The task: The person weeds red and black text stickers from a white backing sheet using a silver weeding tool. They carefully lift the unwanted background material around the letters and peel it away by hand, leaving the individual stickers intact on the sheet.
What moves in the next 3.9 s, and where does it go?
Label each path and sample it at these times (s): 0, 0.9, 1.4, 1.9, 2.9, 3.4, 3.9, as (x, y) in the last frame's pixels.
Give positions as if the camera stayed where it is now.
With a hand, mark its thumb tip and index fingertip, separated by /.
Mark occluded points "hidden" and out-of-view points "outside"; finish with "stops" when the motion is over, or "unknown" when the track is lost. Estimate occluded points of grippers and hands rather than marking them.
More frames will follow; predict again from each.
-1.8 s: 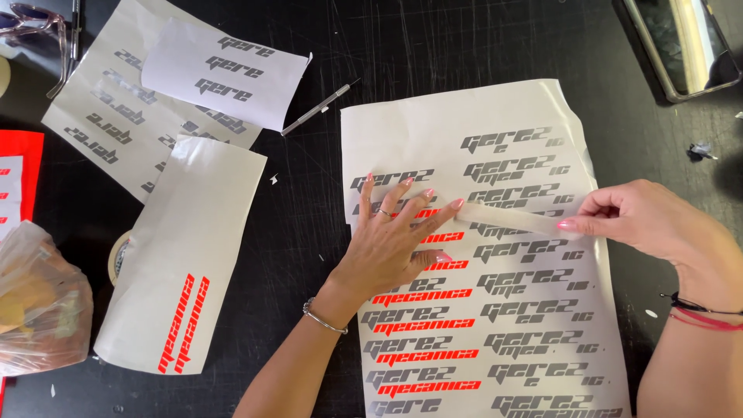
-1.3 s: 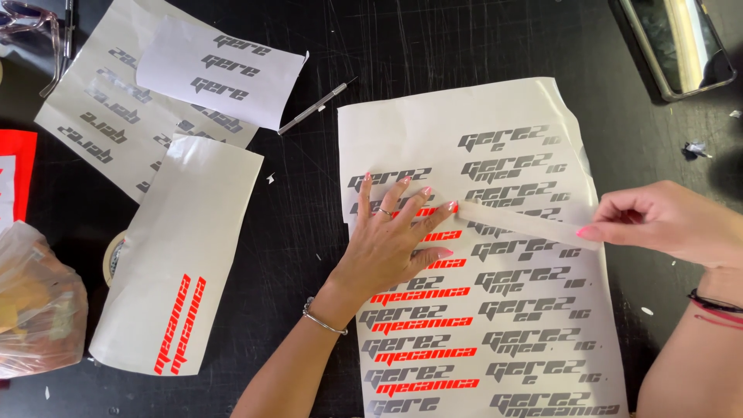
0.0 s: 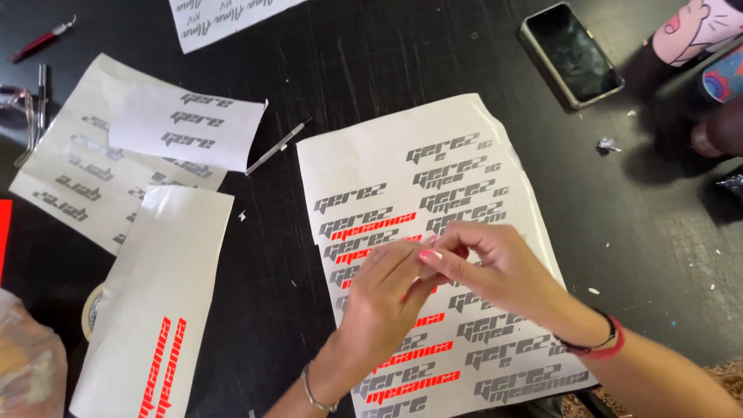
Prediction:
strip of masking tape: (430, 242) (364, 359) (369, 343) (373, 333) (362, 263) (406, 273) (396, 279)
left hand: (444, 277)/(437, 250) (296, 361)/(325, 337) unknown
right hand: (431, 259)/(430, 275) (453, 388)/(413, 371) outside (468, 257)/(447, 252) (416, 290)/(395, 250) (421, 278)/(394, 275) (417, 283)/(409, 269)

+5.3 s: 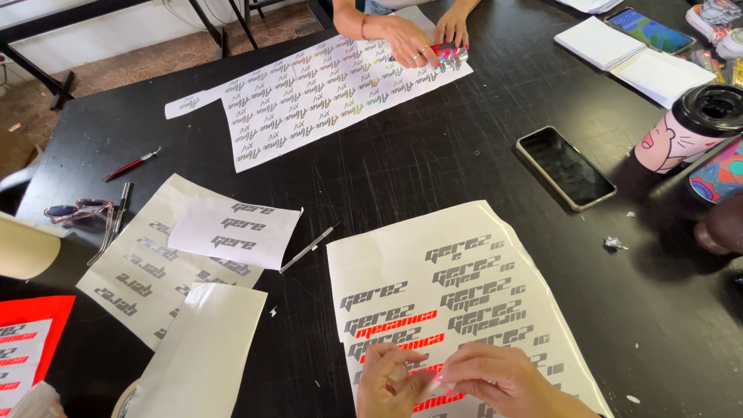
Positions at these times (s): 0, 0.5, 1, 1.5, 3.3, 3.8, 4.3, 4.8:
strip of masking tape: (427, 385) (443, 383) (431, 401) (417, 404) hidden hidden (429, 348) (423, 364)
white backing sheet with two red mecanica stickers: (200, 358) (200, 358) (200, 358) (200, 358) (513, 289) (476, 322) stops
left hand: (434, 373)/(426, 360) (431, 380)/(428, 363) (425, 370)/(419, 362) (440, 381)/(432, 379) (397, 335)/(384, 282) outside/(435, 376) (374, 368)/(382, 356) (355, 377)/(360, 342)
right hand: (452, 385)/(439, 379) (466, 375)/(455, 375) (444, 397)/(464, 394) (443, 382)/(441, 389) unknown

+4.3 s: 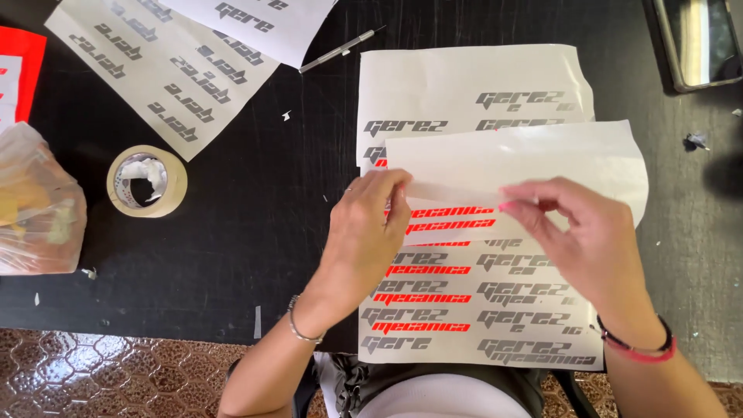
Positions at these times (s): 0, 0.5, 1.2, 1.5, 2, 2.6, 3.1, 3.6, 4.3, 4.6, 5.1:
strip of masking tape: (453, 195) (441, 208) (474, 158) (465, 169) (442, 172) (434, 165) (486, 172) stops
silver craft knife: (340, 50) (340, 50) (340, 50) (340, 50) (340, 50) (341, 42) (499, 219) (615, 144) (633, 108) (635, 107) (639, 110)
left hand: (399, 195)/(410, 186) (373, 199)/(390, 165) (427, 159)/(409, 180) (426, 171)/(406, 175) (407, 163)/(388, 161) (323, 100)/(332, 81) (473, 241)/(463, 227) (444, 221)/(440, 170) (439, 210)/(433, 174) (438, 210)/(433, 173) (438, 209)/(435, 161)
right hand: (505, 213)/(504, 198) (499, 253)/(503, 247) (526, 149)/(537, 159) (513, 160)/(525, 161) (431, 217)/(422, 178) (452, 190)/(439, 164) (480, 200)/(474, 195) (604, 129)/(583, 104) (657, 99)/(613, 84) (659, 99)/(611, 84) (663, 100)/(616, 84)

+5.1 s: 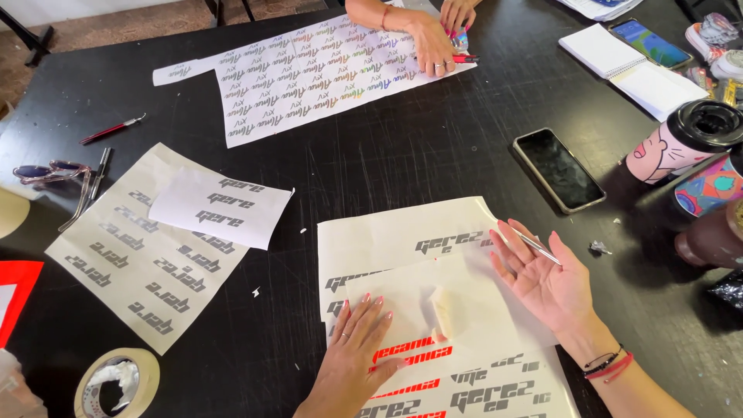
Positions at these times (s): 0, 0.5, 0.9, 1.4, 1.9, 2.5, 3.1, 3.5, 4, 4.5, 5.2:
strip of masking tape: (442, 310) (442, 310) (442, 310) (442, 310) (429, 305) (429, 291) stops
silver craft knife: (533, 244) (538, 241) (534, 245) (503, 278) (452, 311) (517, 304) (529, 277) (471, 301) (416, 300) stops
left hand: (405, 357)/(391, 310) (404, 358)/(391, 312) (403, 359)/(389, 317) (398, 359)/(385, 322) (402, 364)/(388, 320) (364, 337)/(358, 305) (299, 312)/(299, 311) (396, 374)/(384, 338) stops
right hand: (549, 230)/(513, 222) (554, 231)/(516, 222) (550, 232)/(514, 224) (482, 275)/(470, 285) (431, 319)/(447, 303) (497, 275)/(478, 268) (518, 261)/(517, 268) (460, 305)/(453, 313) (411, 303)/(413, 319) stops

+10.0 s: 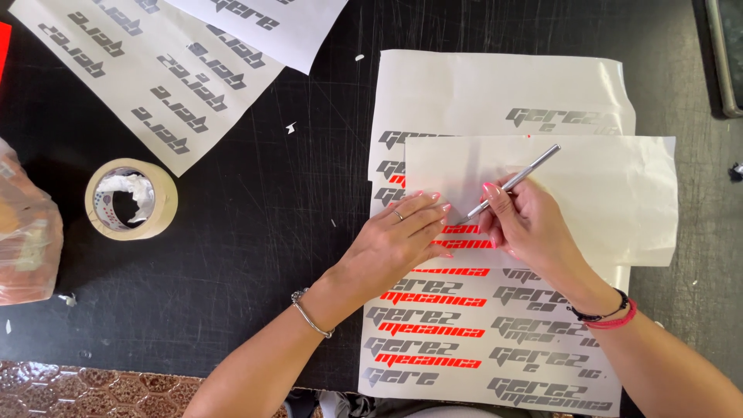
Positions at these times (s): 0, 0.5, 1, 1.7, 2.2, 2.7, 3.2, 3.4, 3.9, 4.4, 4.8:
strip of masking tape: (515, 170) (515, 170) (515, 170) (515, 170) (515, 170) (515, 170) (515, 170) (515, 170) (538, 180) (566, 206) (549, 224)
silver craft knife: (509, 185) (514, 182) (508, 185) (520, 180) (510, 183) (509, 185) (516, 182) (552, 169) (604, 188) (631, 210) (646, 242)
left hand: (452, 252)/(446, 221) (451, 257)/(446, 225) (438, 263)/(437, 225) (435, 263)/(437, 221) (430, 257)/(430, 226) (432, 256)/(432, 222) (432, 258)/(433, 223) (431, 254)/(433, 224) (442, 243)/(443, 232) (569, 210)/(573, 190) (535, 200)/(529, 235)
right hand: (490, 186)/(484, 205) (497, 179)/(488, 202) (489, 185)/(483, 204) (503, 175)/(491, 200) (492, 181)/(486, 204) (489, 184)/(484, 206) (498, 178)/(489, 202) (544, 164)/(530, 187) (555, 201)/(573, 174) (578, 220)/(603, 199) (591, 242)/(610, 243)

